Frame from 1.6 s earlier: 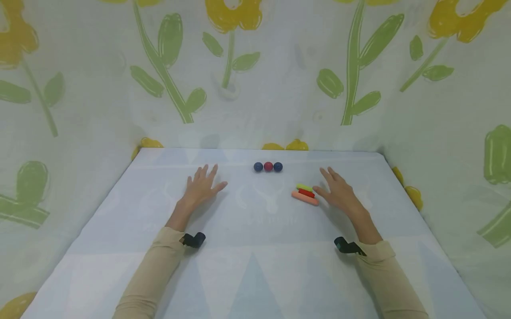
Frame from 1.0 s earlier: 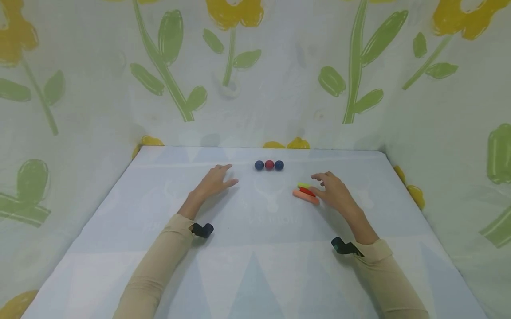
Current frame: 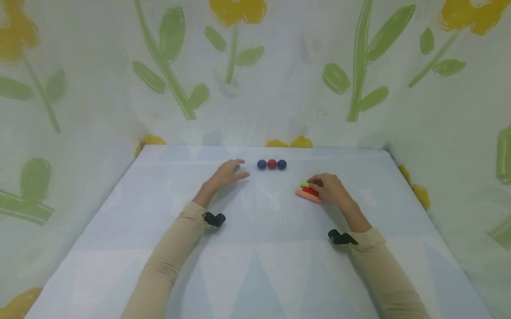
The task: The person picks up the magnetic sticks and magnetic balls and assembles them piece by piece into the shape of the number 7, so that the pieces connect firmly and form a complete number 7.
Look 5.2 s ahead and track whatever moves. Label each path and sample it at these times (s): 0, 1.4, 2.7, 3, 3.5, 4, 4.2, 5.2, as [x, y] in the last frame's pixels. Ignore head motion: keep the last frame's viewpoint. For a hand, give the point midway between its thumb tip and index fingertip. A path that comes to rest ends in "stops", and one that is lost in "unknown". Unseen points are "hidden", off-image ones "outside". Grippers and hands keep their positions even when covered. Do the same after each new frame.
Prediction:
dark blue magnetic ball: [262, 165] [262, 164] [263, 165] [264, 168] [265, 175] [263, 181] stops
left hand: [245, 168] [262, 163] [262, 165] [263, 168] [265, 175] [262, 182] stops

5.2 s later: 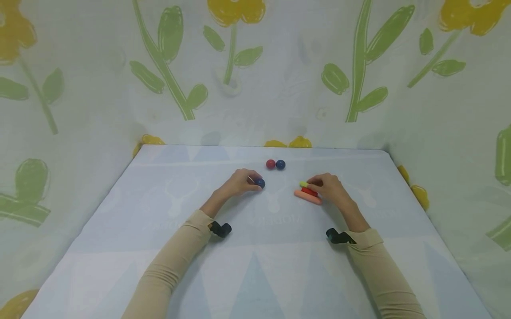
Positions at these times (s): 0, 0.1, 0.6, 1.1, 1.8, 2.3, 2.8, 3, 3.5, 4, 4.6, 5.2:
short yellow-green magnetic stick: [304, 184] [305, 185] [304, 184] [302, 182] [292, 181] [286, 183] [279, 186] [278, 186] [275, 186] [274, 186] stops
right hand: [307, 185] [307, 186] [306, 185] [304, 183] [293, 182] [286, 184] [280, 186] [279, 187] [276, 187] [274, 187] stops

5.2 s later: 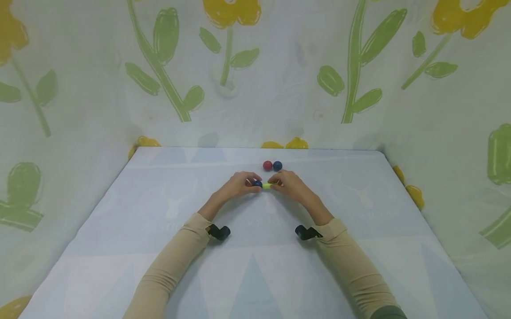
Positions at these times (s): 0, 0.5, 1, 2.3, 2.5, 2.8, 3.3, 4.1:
right hand: [268, 186] [272, 182] [280, 174] [275, 166] [275, 166] [276, 166] [277, 167] [279, 172]

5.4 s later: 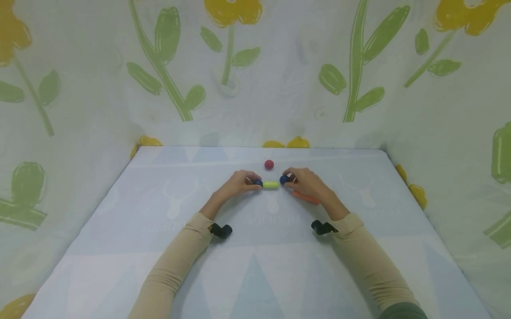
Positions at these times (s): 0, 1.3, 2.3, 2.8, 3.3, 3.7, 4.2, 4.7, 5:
right hand: [283, 182] [284, 185] [283, 186] [282, 186] [281, 185] [283, 182] [295, 187] [297, 194] [297, 196]

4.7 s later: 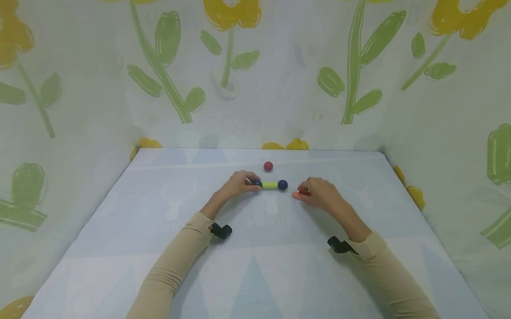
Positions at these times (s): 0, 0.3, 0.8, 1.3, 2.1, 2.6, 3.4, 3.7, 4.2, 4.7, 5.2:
long peach magnetic stick: [301, 198] [301, 198] [301, 198] [301, 199] [301, 200] [300, 200] [298, 199] [297, 200] [297, 203] [294, 204] [292, 204]

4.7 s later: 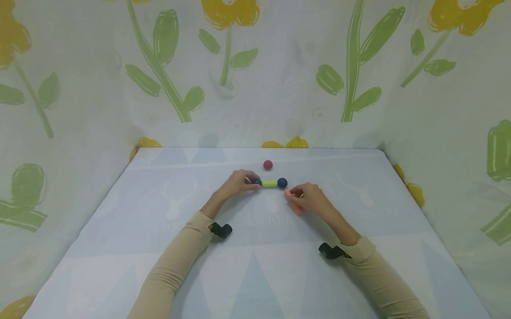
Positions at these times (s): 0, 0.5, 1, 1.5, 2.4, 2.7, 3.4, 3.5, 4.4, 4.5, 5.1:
long peach magnetic stick: [294, 202] [292, 202] [289, 203] [285, 202] [283, 200] stops

